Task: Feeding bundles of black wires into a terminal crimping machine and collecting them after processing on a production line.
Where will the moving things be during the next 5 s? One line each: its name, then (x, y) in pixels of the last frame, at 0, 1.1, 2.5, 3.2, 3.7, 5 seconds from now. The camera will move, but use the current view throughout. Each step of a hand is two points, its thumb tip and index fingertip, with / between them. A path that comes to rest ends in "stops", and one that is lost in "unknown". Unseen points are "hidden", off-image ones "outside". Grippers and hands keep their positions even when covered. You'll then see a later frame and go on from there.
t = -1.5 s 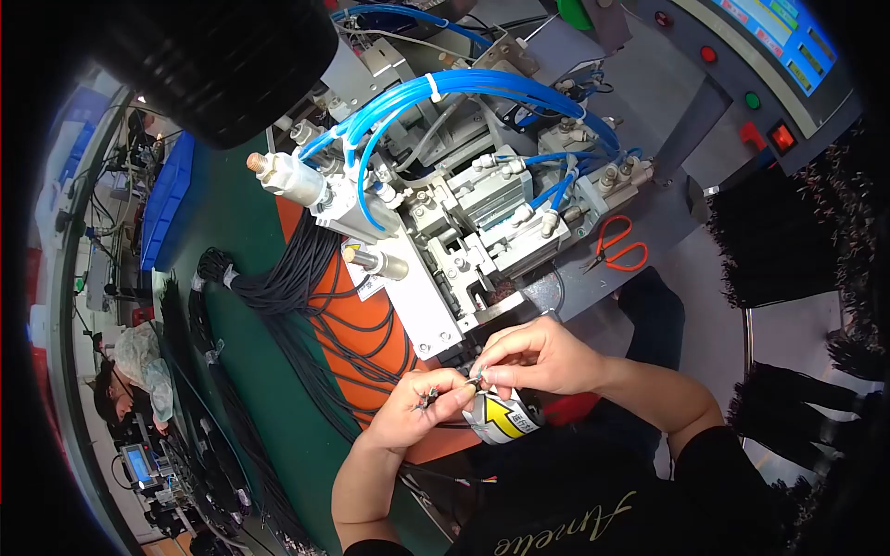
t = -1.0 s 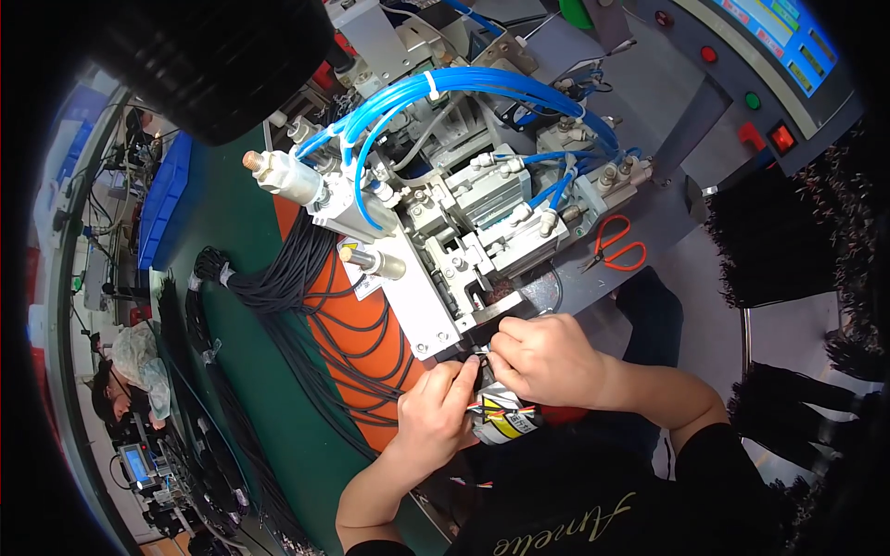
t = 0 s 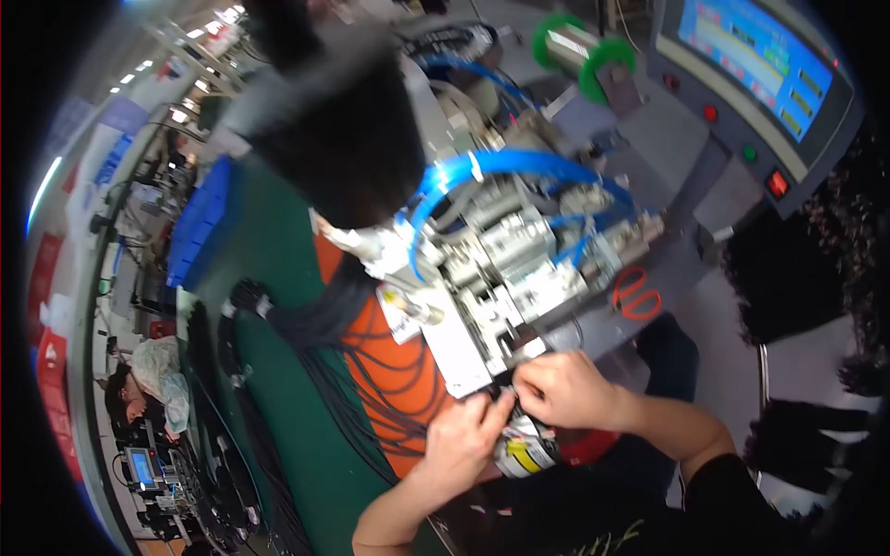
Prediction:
black cable with colored wire ends: hidden (496, 414) (504, 407) (498, 410) (498, 406) (504, 395)
left hand: (492, 429)/(507, 393) (493, 432)/(492, 421) (503, 430)/(501, 418) (488, 422)/(495, 435) (497, 427)/(504, 426) (482, 432)/(499, 398)
right hand: (522, 387)/(526, 385) (510, 414)/(505, 404) (521, 398)/(499, 400) (515, 407)/(500, 409) (516, 399)/(511, 396) (522, 390)/(522, 385)

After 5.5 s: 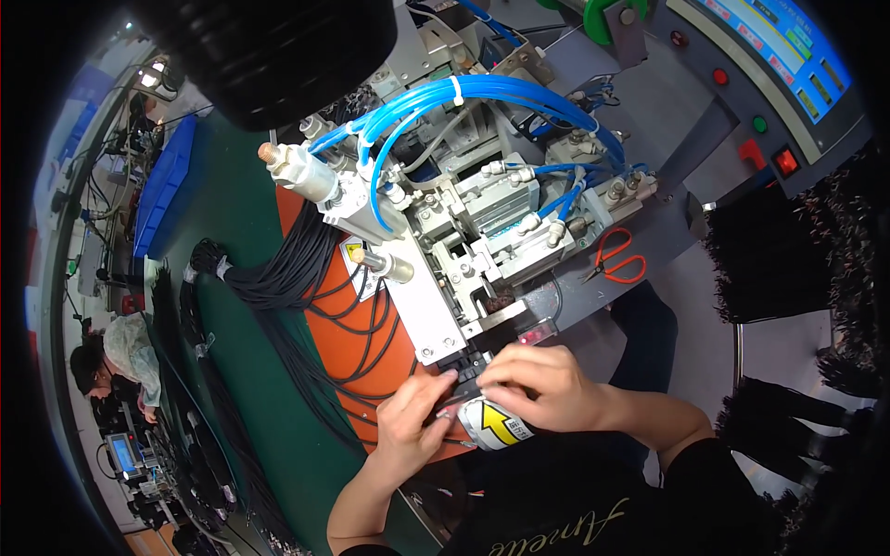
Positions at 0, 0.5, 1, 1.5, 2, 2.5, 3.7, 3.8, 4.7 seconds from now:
black cable with colored wire ends: (460, 399) (474, 382) (477, 380) (478, 377) (482, 360) (484, 361) hidden hidden hidden
left hand: (443, 399)/(451, 379) (477, 395)/(474, 388) (478, 393)/(475, 394) (476, 399)/(480, 399) (467, 396)/(478, 361) (472, 401)/(488, 358) (458, 385)/(458, 377) (465, 381)/(469, 372) (476, 386)/(472, 385)
right hand: (491, 397)/(479, 379) (483, 390)/(468, 372) (497, 377)/(479, 373) (491, 378)/(491, 372) (502, 365)/(507, 360) (504, 360)/(506, 354) (483, 375)/(475, 362) stops

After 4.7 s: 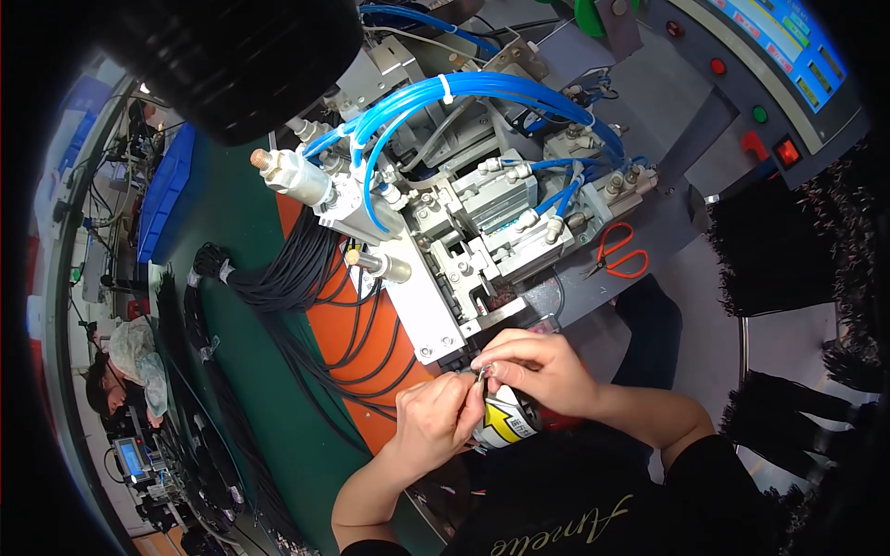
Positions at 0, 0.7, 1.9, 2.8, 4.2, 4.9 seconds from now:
black cable with colored wire ends: (480, 377) (479, 375) (483, 357) hidden hidden hidden
left hand: (477, 385)/(473, 384) (477, 397)/(482, 393) (473, 401)/(485, 358) (419, 470)/(412, 437) (472, 388)/(469, 369) (485, 385)/(478, 384)
right hand: (488, 376)/(472, 361) (489, 375)/(487, 371) (498, 356)/(504, 351) (445, 498)/(417, 474) (491, 372)/(477, 360) (496, 378)/(483, 354)

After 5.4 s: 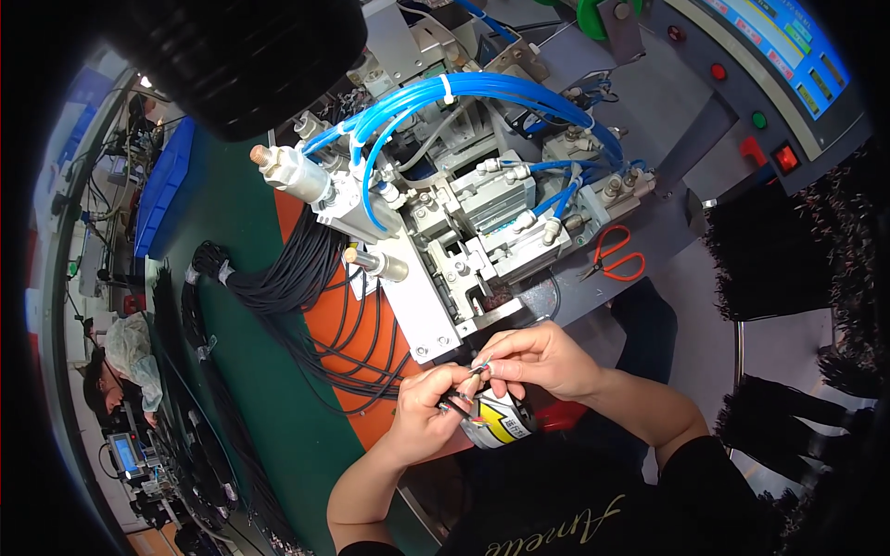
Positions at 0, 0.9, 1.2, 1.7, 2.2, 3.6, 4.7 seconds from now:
black cable with colored wire ends: (473, 373) (479, 358) (480, 357) (480, 357) (481, 354) hidden hidden
left hand: (475, 384)/(472, 380) (465, 400)/(475, 355) (465, 402)/(480, 357) (468, 398)/(482, 357) (463, 392)/(479, 354) (475, 387)/(470, 378) (462, 394)/(470, 396)
right hand: (493, 370)/(475, 367) (499, 366)/(505, 359) (497, 365)/(501, 358) (497, 358)/(495, 348) (498, 348)/(498, 340) (479, 379)/(462, 358) (488, 374)/(472, 369)

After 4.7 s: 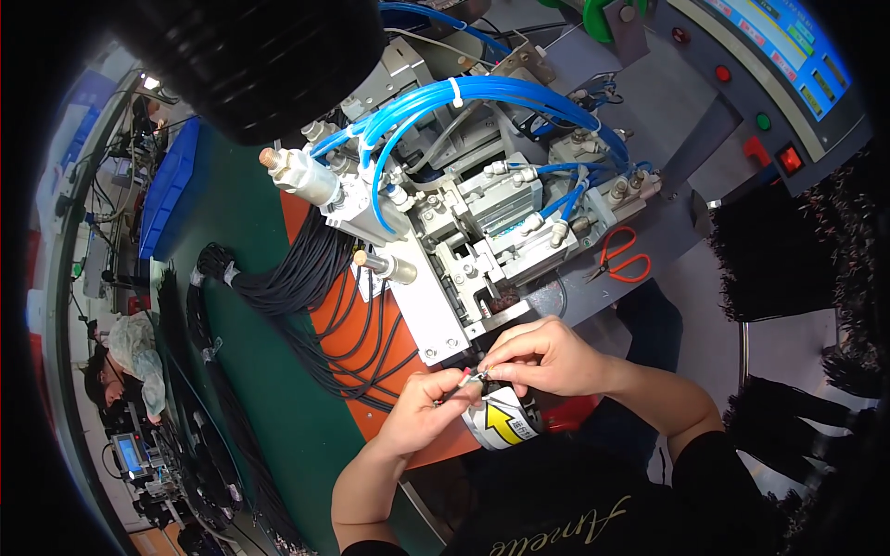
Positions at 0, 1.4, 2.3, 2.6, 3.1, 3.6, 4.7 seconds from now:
black cable with colored wire ends: (473, 377) (483, 360) (485, 360) (487, 358) (487, 357) (488, 358) hidden
black cable with colored wire ends: hidden (504, 406) (503, 409) (508, 407) (511, 408) (510, 405) (475, 379)
left hand: (470, 395)/(478, 397) (470, 402)/(480, 361) (471, 404)/(484, 366) (475, 407)/(490, 361) (475, 405)/(489, 359) (476, 402)/(488, 357) (470, 395)/(468, 380)
right hand: (496, 375)/(480, 370) (508, 363)/(517, 359) (505, 362)/(505, 354) (508, 362)/(506, 354) (504, 363)/(505, 356) (508, 360)/(510, 351) (486, 383)/(481, 371)

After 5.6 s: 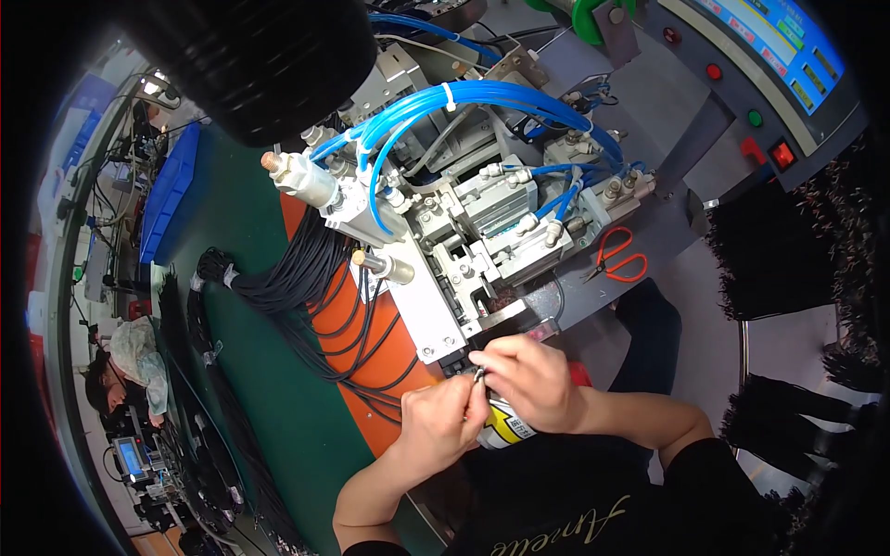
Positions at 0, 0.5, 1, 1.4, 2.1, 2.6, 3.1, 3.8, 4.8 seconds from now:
black cable with colored wire ends: (477, 377) (479, 377) (485, 361) (484, 360) (486, 359) (485, 357) hidden hidden hidden
black cable with colored wire ends: hidden hidden hidden hidden hidden hidden (437, 420) (462, 400) (470, 379)
left hand: (478, 386)/(473, 385) (474, 391)/(480, 397) (479, 384)/(484, 369) (469, 393)/(479, 358) (474, 404)/(488, 363) (472, 399)/(485, 356) (443, 400)/(444, 376) (464, 407)/(458, 398) (473, 387)/(474, 389)
right hand: (483, 374)/(475, 359) (494, 378)/(477, 374) (498, 363)/(502, 357) (503, 365)/(506, 357) (504, 364)/(505, 358) (499, 354)/(502, 347) (497, 353)/(499, 343) (486, 397)/(467, 375) (491, 377)/(470, 370)

